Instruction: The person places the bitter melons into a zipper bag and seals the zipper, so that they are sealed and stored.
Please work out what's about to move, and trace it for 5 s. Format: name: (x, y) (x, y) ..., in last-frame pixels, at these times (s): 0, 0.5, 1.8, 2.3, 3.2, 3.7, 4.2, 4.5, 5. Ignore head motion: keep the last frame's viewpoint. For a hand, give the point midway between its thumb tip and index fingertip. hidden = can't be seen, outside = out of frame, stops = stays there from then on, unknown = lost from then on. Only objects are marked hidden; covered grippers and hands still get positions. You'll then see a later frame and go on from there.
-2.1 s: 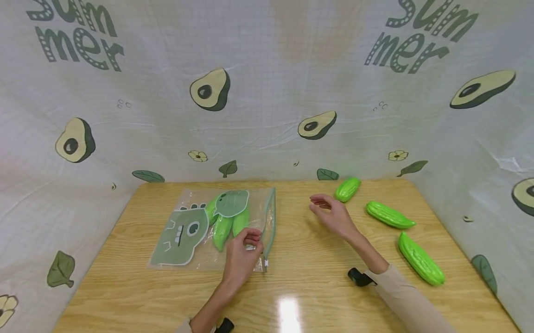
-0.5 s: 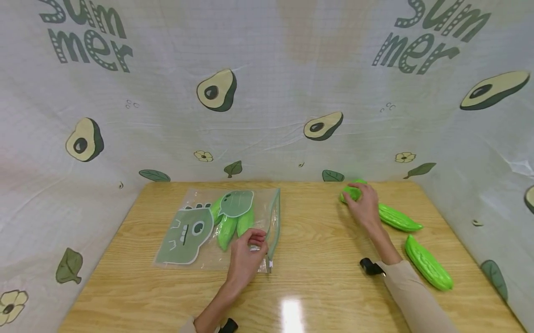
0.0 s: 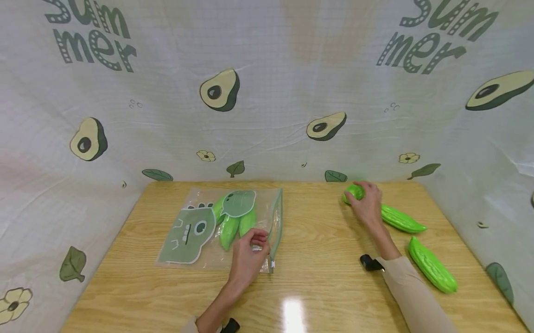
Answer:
green bitter melon: (355, 192) (355, 191) (357, 191) (357, 193) (349, 198) (344, 201) (341, 204) (336, 206) (328, 211)
right hand: (355, 189) (356, 188) (357, 194) (363, 196) (358, 201) (354, 206) (349, 209) (345, 212) (338, 218)

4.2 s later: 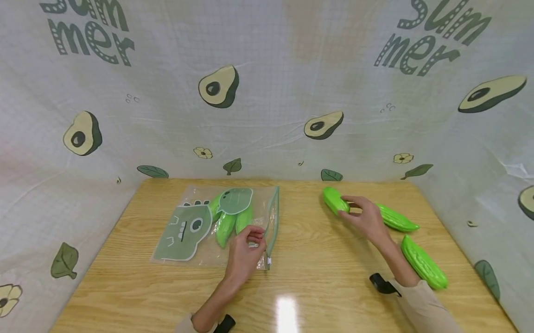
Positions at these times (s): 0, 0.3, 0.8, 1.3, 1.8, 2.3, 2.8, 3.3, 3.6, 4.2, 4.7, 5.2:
green bitter melon: (336, 202) (332, 204) (324, 208) (314, 212) (304, 215) (295, 216) (288, 216) (280, 216) (276, 216) (270, 214) (266, 213) (263, 213)
right hand: (345, 207) (341, 210) (333, 216) (324, 221) (314, 224) (304, 225) (296, 224) (288, 223) (284, 221) (278, 219) (276, 219) (274, 220)

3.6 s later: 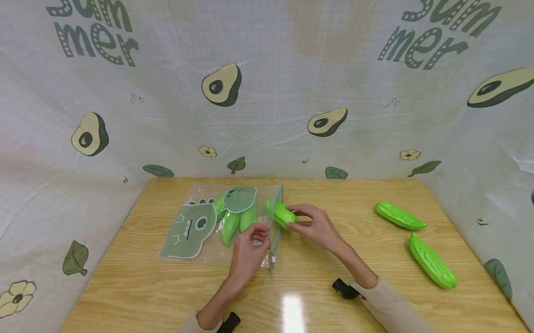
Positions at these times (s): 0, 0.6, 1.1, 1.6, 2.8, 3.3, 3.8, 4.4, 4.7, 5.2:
green bitter melon: (280, 214) (274, 212) (270, 211) (267, 211) (257, 215) (252, 217) (249, 216) (245, 216) stops
right hand: (288, 219) (282, 217) (281, 217) (278, 218) (269, 218) (266, 220) (264, 219) (261, 218) stops

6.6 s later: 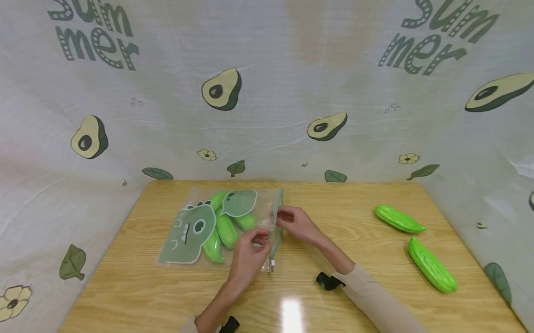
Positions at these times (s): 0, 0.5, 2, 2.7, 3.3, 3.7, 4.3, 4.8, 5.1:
right hand: (273, 219) (283, 220) (320, 221) (341, 226) (361, 232) (375, 235) (397, 240) (414, 246) (420, 248)

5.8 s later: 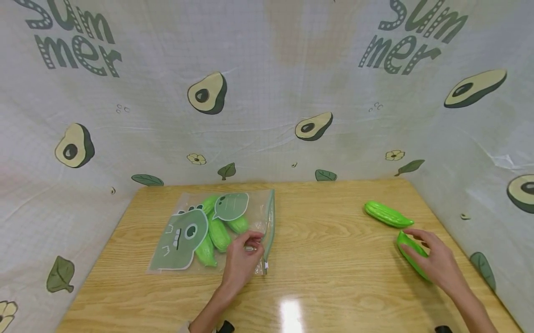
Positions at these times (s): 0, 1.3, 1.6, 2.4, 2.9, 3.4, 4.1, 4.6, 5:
green bitter melon: (419, 256) (417, 257) (416, 257) (399, 245) (387, 237) (373, 231) (356, 223) (344, 221) (334, 220)
right hand: (408, 242) (406, 244) (407, 242) (399, 229) (392, 223) (380, 219) (369, 215) (358, 214) (349, 213)

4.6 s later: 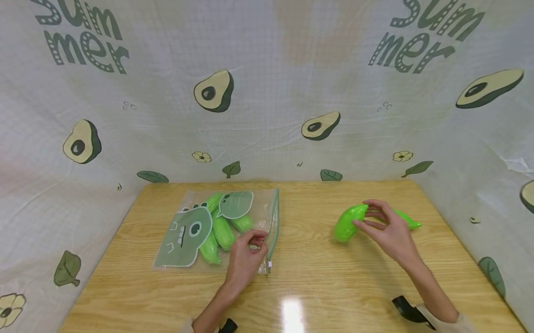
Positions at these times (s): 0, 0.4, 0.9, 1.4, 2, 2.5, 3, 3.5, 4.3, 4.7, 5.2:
green bitter melon: (350, 222) (340, 221) (330, 217) (319, 214) (307, 211) (296, 210) (288, 210) (278, 211) (271, 213) (266, 214) (263, 215)
right hand: (365, 215) (355, 215) (347, 211) (337, 209) (323, 206) (313, 204) (304, 203) (294, 204) (286, 209) (281, 212) (280, 213)

